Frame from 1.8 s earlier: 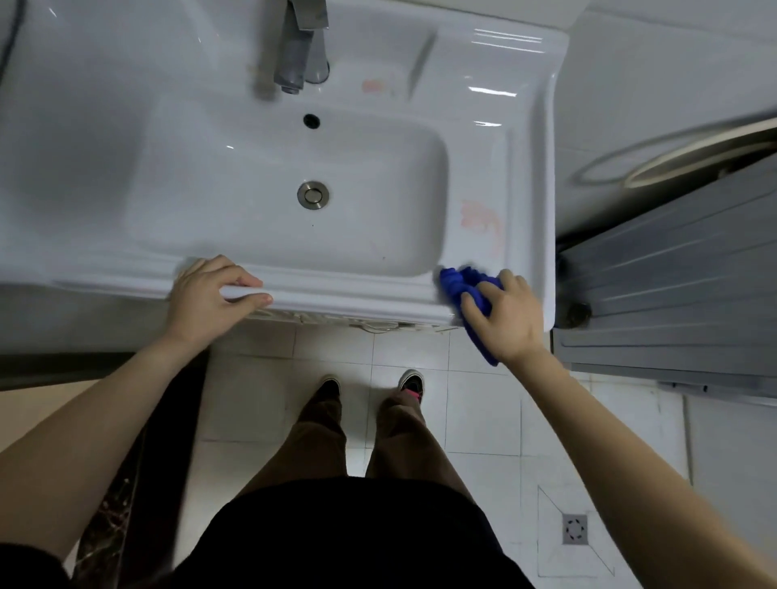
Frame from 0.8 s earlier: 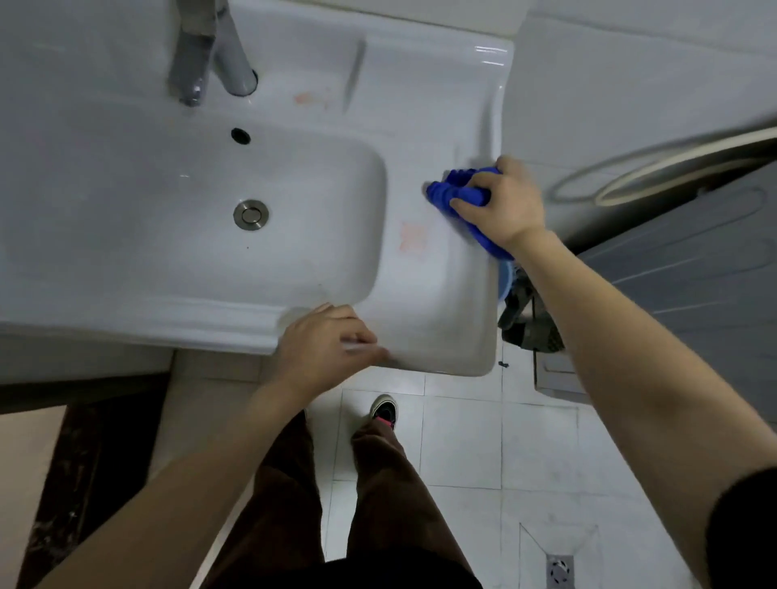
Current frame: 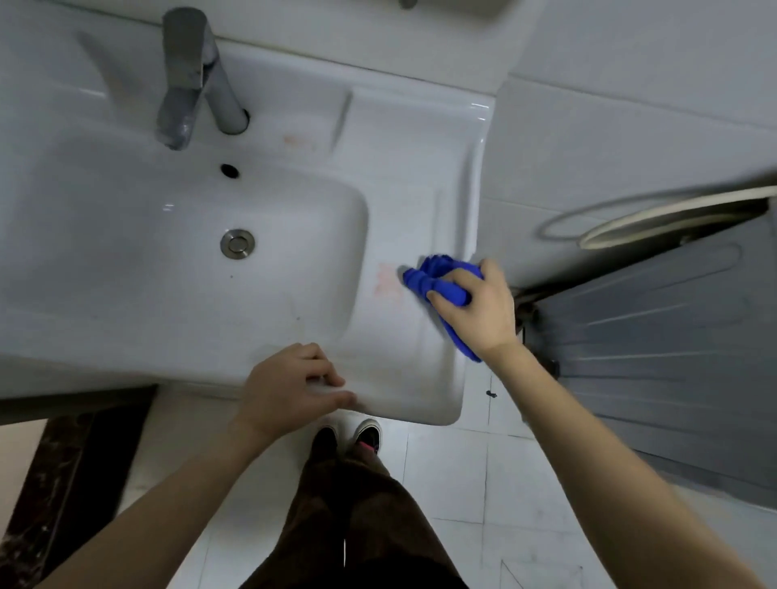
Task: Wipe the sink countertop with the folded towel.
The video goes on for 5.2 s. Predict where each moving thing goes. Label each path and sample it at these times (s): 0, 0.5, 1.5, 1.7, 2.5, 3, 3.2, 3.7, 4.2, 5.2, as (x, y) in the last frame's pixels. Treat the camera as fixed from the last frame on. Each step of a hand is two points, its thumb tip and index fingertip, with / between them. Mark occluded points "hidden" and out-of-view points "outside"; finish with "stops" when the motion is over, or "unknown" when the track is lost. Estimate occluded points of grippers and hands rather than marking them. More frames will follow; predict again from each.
blue towel: (446, 289) (450, 188) (374, 209) (368, 262) (350, 247) (351, 253) (361, 305) (454, 152) (367, 179) (374, 268)
left hand: (355, 395)/(337, 387) (358, 395)/(338, 387) (326, 377)/(305, 374) (327, 383)/(304, 375) (331, 392)/(306, 378) stops
right hand: (435, 295)/(443, 291) (442, 188)/(451, 184) (371, 225)/(375, 206) (373, 274)/(373, 255) (346, 257)/(356, 246) (347, 261)/(360, 251) (363, 321)/(368, 304) (462, 156)/(471, 146) (362, 197)/(373, 187) (369, 281)/(381, 268)

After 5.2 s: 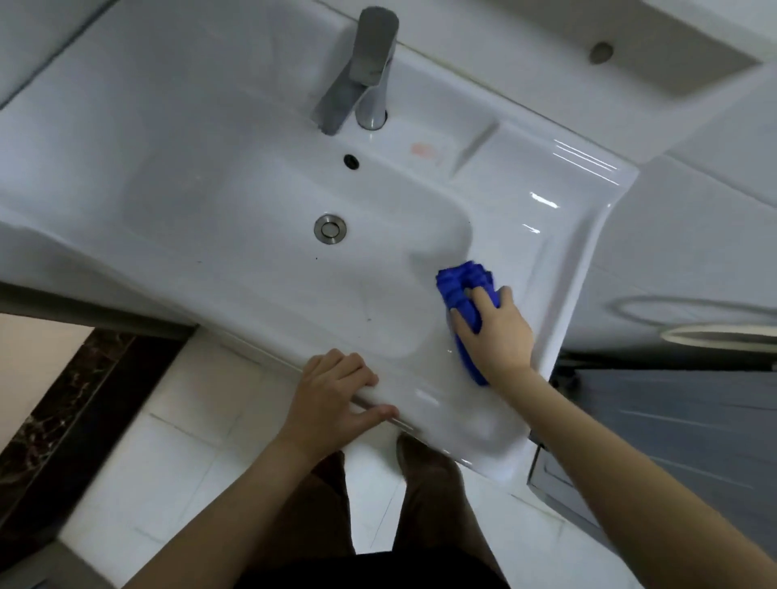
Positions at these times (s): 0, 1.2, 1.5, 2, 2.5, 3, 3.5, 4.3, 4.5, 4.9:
blue towel: (465, 300) (560, 146) (542, 139) (526, 288) (451, 400) (499, 412) (398, 567) outside outside outside
left hand: (397, 410)/(373, 388) (383, 370)/(370, 383) (380, 374)/(370, 384) (385, 377)/(368, 388) (375, 395)/(367, 386) (319, 499)/(319, 461) outside outside outside outside
right hand: (457, 311)/(471, 302) (558, 154)/(566, 138) (549, 149)/(554, 129) (534, 304)/(550, 306) (447, 414)/(452, 406) (478, 381)/(492, 398) (361, 582)/(393, 543) outside outside outside

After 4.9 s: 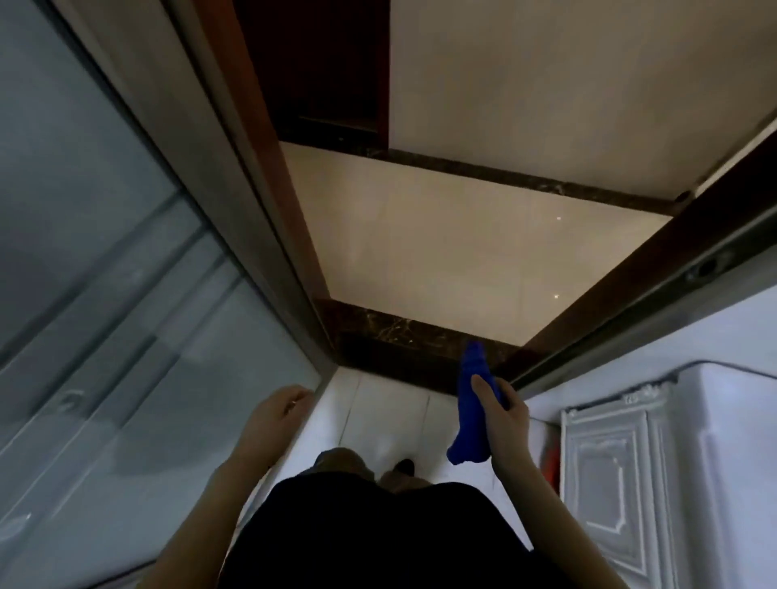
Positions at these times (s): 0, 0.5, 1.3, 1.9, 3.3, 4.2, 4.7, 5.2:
blue towel: (472, 407) (552, 394) outside outside outside outside outside outside
left hand: (311, 397)/(319, 402) (446, 292)/(450, 300) (757, 505)/(738, 510) outside outside outside stops
right hand: (473, 379)/(475, 380) (566, 377)/(557, 387) outside outside outside outside outside (765, 588)/outside

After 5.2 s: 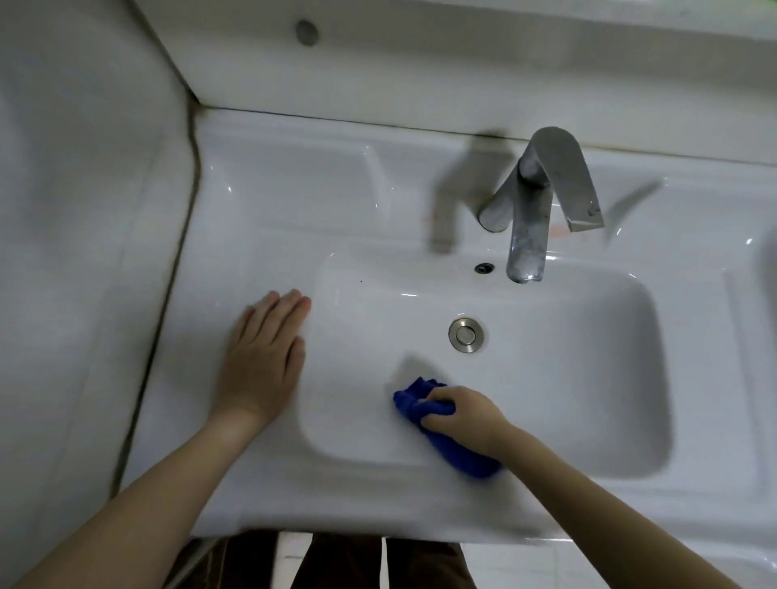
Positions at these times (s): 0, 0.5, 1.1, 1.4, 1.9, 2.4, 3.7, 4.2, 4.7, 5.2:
blue towel: (437, 425) (449, 253) (379, 267) (445, 203) (461, 215) (443, 209) (357, 404) (618, 339) (553, 221) (542, 225)
left hand: (296, 337)/(303, 302) (306, 265)/(313, 234) (308, 264)/(311, 232) (307, 265)/(311, 230) (305, 265)/(311, 231) (305, 265)/(311, 231) (303, 268)/(310, 238) (421, 263)/(416, 230) (433, 244)/(431, 213) (436, 241)/(429, 212)
right hand: (424, 418)/(426, 415) (440, 252)/(458, 233) (380, 257)/(393, 255) (433, 207)/(452, 196) (453, 223)/(466, 229) (436, 217)/(449, 221) (341, 380)/(353, 392) (616, 308)/(618, 327) (536, 228)/(541, 226) (527, 243)/(529, 230)

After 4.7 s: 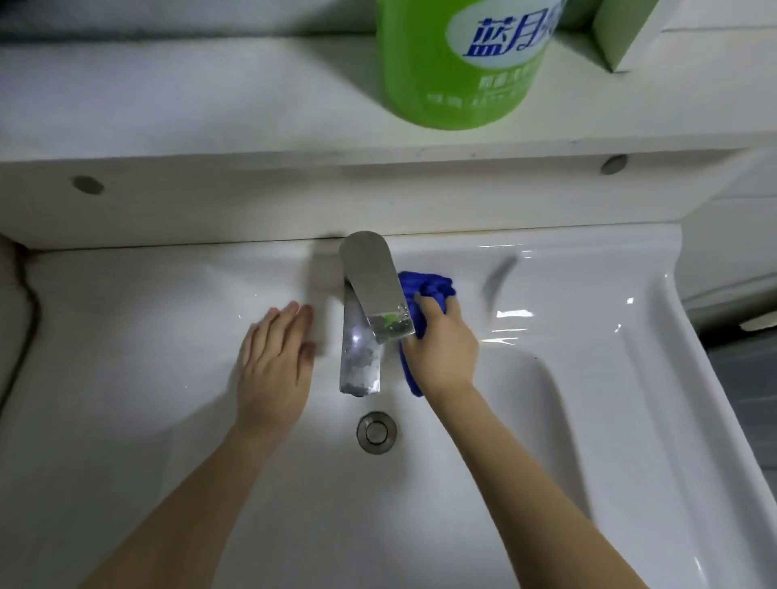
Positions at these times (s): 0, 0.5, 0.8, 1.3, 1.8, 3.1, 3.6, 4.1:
blue towel: (424, 304) (412, 310) (451, 299) (423, 301) (442, 300) (470, 368) (551, 447) (556, 529)
left hand: (304, 346)/(302, 312) (305, 343)/(301, 311) (303, 345)/(299, 310) (303, 343)/(300, 309) (304, 342)/(302, 311) (301, 344)/(299, 313) (320, 400)/(341, 392) (390, 317)/(404, 326)
right hand: (405, 314)/(416, 309) (396, 333)/(403, 316) (437, 310)/(447, 304) (402, 318)/(412, 312) (431, 308)/(440, 308) (467, 347)/(466, 350) (558, 403)/(577, 445) (558, 464)/(597, 529)

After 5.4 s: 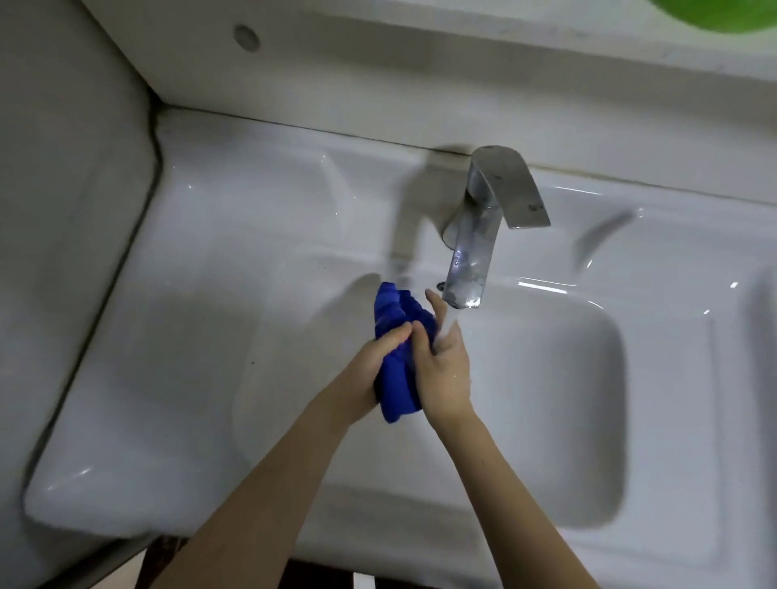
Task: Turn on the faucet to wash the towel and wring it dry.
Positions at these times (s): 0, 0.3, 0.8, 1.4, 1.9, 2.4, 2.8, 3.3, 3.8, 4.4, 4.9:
blue towel: (399, 352) (407, 348) (457, 367) (375, 350) (457, 376) (414, 377) (389, 364) (413, 366) (417, 348) (414, 377) (415, 378)
left hand: (406, 325)/(424, 330) (417, 336)/(418, 331) (450, 341)/(445, 330) (353, 312)/(356, 309) (432, 326)/(437, 337) (376, 326)/(398, 337) (349, 318)/(367, 325) (400, 328)/(435, 344) (408, 321)/(432, 346) (405, 331)/(421, 344) (418, 339)/(436, 349)
right hand: (420, 322)/(423, 317) (433, 330)/(443, 326) (489, 350)/(482, 357) (417, 332)/(416, 343) (502, 352)/(493, 362) (457, 354)/(446, 355) (427, 331)/(416, 344) (424, 337)/(410, 347) (401, 336)/(405, 365) (416, 338)/(423, 368) (417, 344)/(423, 376)

